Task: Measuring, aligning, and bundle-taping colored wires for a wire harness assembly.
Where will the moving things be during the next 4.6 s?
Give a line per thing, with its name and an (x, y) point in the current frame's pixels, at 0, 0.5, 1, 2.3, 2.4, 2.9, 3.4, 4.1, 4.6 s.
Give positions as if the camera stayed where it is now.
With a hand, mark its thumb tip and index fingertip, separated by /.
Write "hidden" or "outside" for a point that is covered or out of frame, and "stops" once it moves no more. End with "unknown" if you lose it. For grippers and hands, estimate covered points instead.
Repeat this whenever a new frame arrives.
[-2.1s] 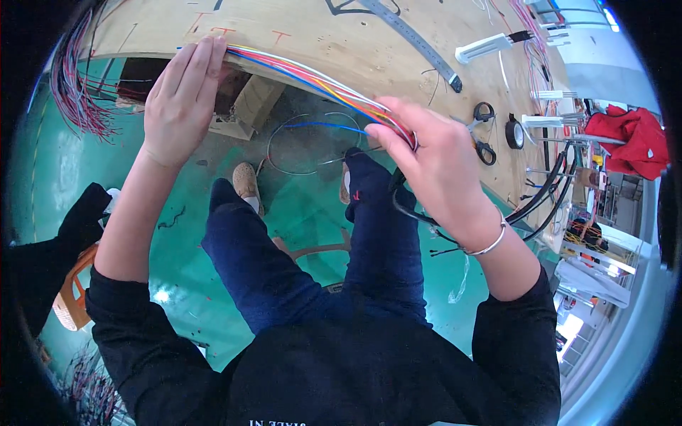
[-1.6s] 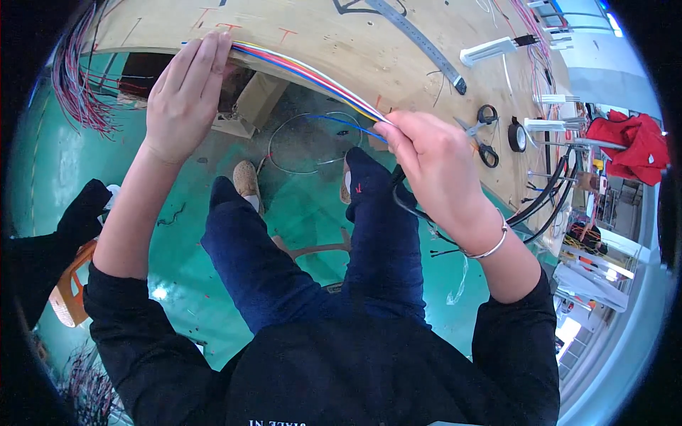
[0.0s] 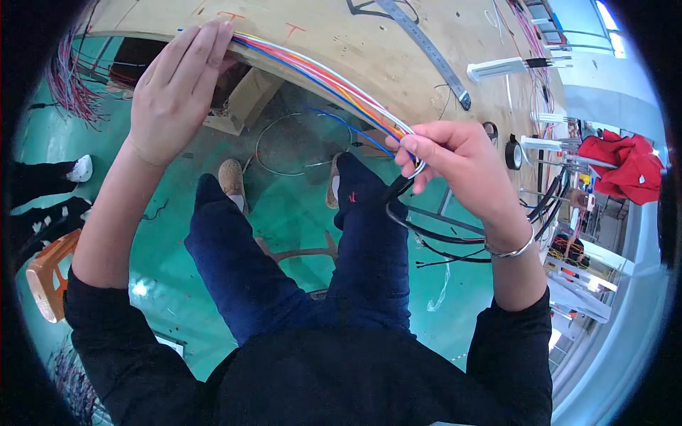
left hand: (216, 60)/(229, 19) (215, 59)/(229, 18) (211, 59)/(229, 19) (196, 71)/(217, 26) (195, 71)/(220, 24) (201, 66)/(226, 22) (206, 68)/(228, 23) (200, 71)/(217, 28) (202, 66)/(218, 25)
right hand: (408, 140)/(394, 149) (387, 132)/(391, 105) (391, 134)/(403, 136) (417, 120)/(411, 120) (419, 120)/(415, 124) (421, 130)/(420, 138) (417, 137)/(420, 139) (412, 143)/(396, 129) (415, 140)/(401, 140)

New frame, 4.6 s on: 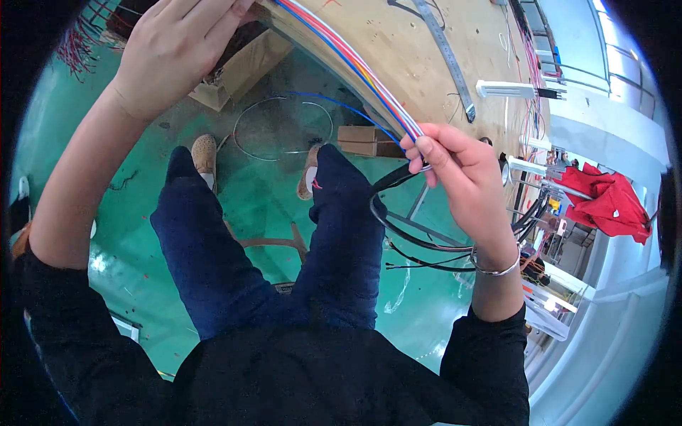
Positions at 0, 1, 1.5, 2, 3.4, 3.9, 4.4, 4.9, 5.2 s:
multicolored wire harness with black sleeve: (375, 82) (379, 84) (375, 79) (363, 71) (351, 80) (352, 84) (350, 83) (352, 52) (351, 55)
left hand: (216, 18)/outside (216, 13)/outside (220, 16)/outside (223, 24)/outside (164, 63)/(183, 20) (189, 127)/(196, 98) outside outside outside
right hand: (424, 142)/(407, 140) (419, 137)/(407, 141) (421, 132)/(409, 141) (414, 132)/(403, 139) (427, 141)/(413, 150) stops

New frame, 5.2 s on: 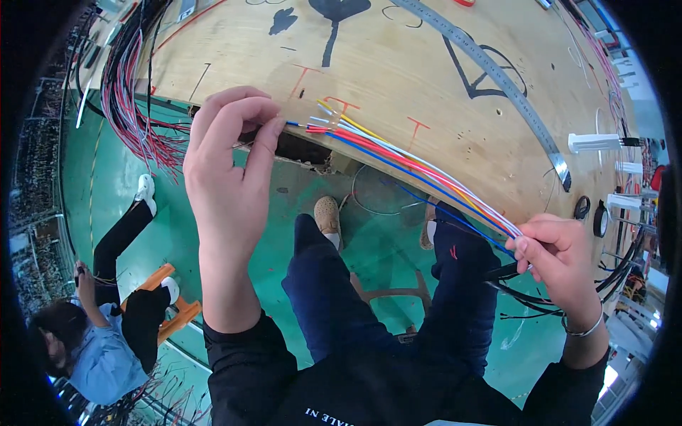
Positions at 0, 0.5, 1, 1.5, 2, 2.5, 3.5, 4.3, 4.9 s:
multicolored wire harness with black sleeve: (449, 186) (462, 193) (489, 258) (508, 363) (448, 393) (436, 372) (457, 368) (461, 394) (477, 386)
roll of black electrical tape: (601, 219) (601, 219) (601, 219) (601, 219) (601, 219) (601, 219) (601, 219) (601, 219) (543, 326)
left hand: (273, 123)/(271, 110) (252, 111)/(252, 98) (482, 292)/(530, 270) (493, 367)/(510, 359) (461, 390)/(466, 386) (445, 375)/(451, 369) (454, 373)/(448, 366) (468, 396)/(459, 392) (469, 388)/(464, 397)
right hand: (523, 238)/(513, 245) (517, 240)/(507, 242) (520, 284)/(515, 281) (520, 366)/(521, 360) (491, 386)/(487, 381) (478, 378)/(478, 368) (473, 376)/(470, 369) (477, 397)/(476, 391) (603, 241)/(605, 248)

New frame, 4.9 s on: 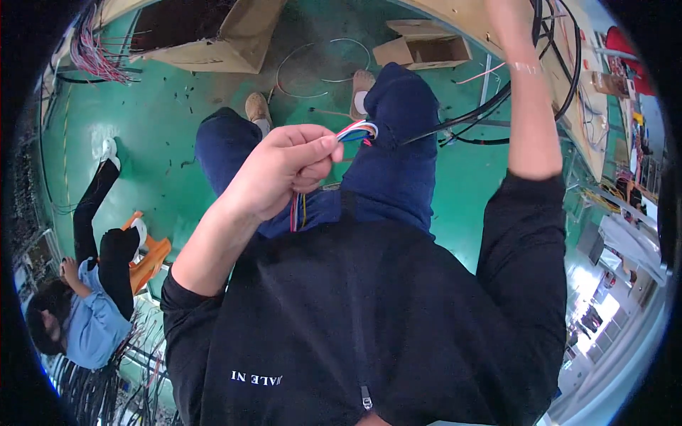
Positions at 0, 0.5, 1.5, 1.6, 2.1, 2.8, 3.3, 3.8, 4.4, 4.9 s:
multicolored wire harness with black sleeve: (346, 134) (352, 140) (359, 187) (358, 188) (354, 187) (375, 192) (370, 191) (378, 205) (375, 204) (375, 192)
roll of black electrical tape: (429, 63) (365, 185) (370, 205) (371, 205) (373, 206) (385, 224) (384, 225) (384, 225) (387, 224) (385, 217)
left hand: (333, 136)/(336, 159) (342, 150)/(349, 165) (346, 202)/(343, 206) (344, 203)/(339, 207) (342, 200)/(337, 206) (360, 205)/(362, 197) (361, 203)/(358, 201) (365, 216)/(360, 216) (364, 216)/(358, 219) (360, 205)/(357, 208)
right hand: outside (378, 202)/(363, 156) (389, 219)/(351, 176) (391, 217)/(349, 177) (397, 215)/(341, 180) (401, 230)/(371, 202) (395, 240)/(379, 205) (388, 234)/(376, 203) (404, 240)/(368, 199) (405, 222)/(355, 188)

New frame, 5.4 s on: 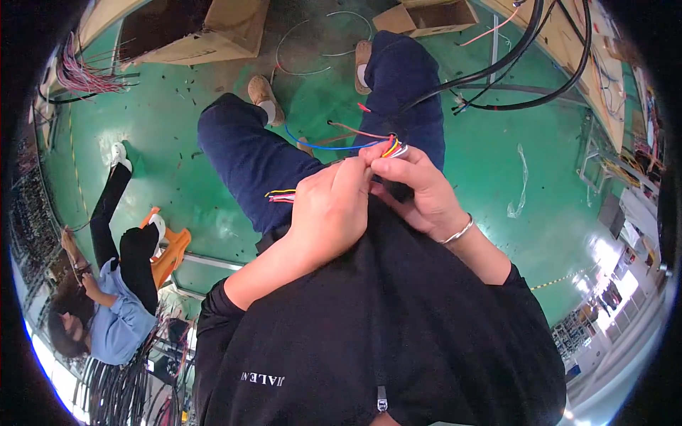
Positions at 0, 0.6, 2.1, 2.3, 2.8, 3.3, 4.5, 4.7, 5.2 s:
multicolored wire harness with black sleeve: (388, 151) (389, 162) (360, 120) (359, 110) (374, 117) (377, 128) (346, 88) (336, 86) (351, 79)
roll of black electrical tape: (394, 187) (400, 196) (336, 97) (331, 97) (356, 119) (381, 153) (327, 70) (321, 64) (337, 59)
left hand: (370, 172)/(362, 177) (374, 178)/(374, 173) (343, 131)/(344, 144) (336, 122)/(345, 142) (346, 124)/(356, 143) (362, 133)/(360, 131) (326, 93)/(333, 116) (320, 87)/(325, 112) (325, 86)/(322, 96)
right hand: (382, 164)/(369, 158) (397, 179)/(381, 170) (304, 165)/(307, 104) (319, 145)/(341, 74) (371, 124)/(349, 105) (381, 158)/(375, 138) (325, 161)/(311, 151) (355, 134)/(351, 105) (353, 90)/(346, 36)

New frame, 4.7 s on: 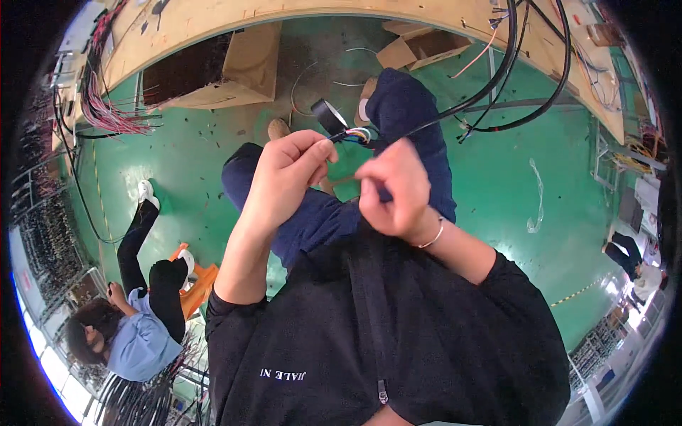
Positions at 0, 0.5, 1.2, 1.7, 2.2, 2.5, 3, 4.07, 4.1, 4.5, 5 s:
multicolored wire harness with black sleeve: (343, 136) (355, 130) (350, 109) (337, 87) (363, 22) (277, 130) (305, 160) (287, 168) (290, 164) (300, 163) (283, 173)
roll of black electrical tape: (329, 117) (342, 113) (355, 131) (355, 117) (434, 47) (338, 146) (337, 162) stops
left hand: (330, 139)/(336, 159) (333, 138)/(333, 146) (341, 114)/(343, 103) (335, 102)/(319, 89) (336, 146)/(335, 133) (235, 236)/(232, 225) (275, 228)/(275, 219) (275, 219)/(266, 214) (273, 207)/(269, 204) (268, 186)/(273, 183) (260, 186)/(265, 181)
right hand: (363, 176)/(357, 153) (358, 138)/(345, 93) (365, 119)/(365, 109) (360, 95)/(364, 96) (431, 12)/(430, 21) (355, 116)/(349, 120) (345, 153)/(347, 143) (268, 153)/(269, 150) (268, 147)/(270, 143) (285, 161)/(284, 153) (287, 170)/(281, 167)

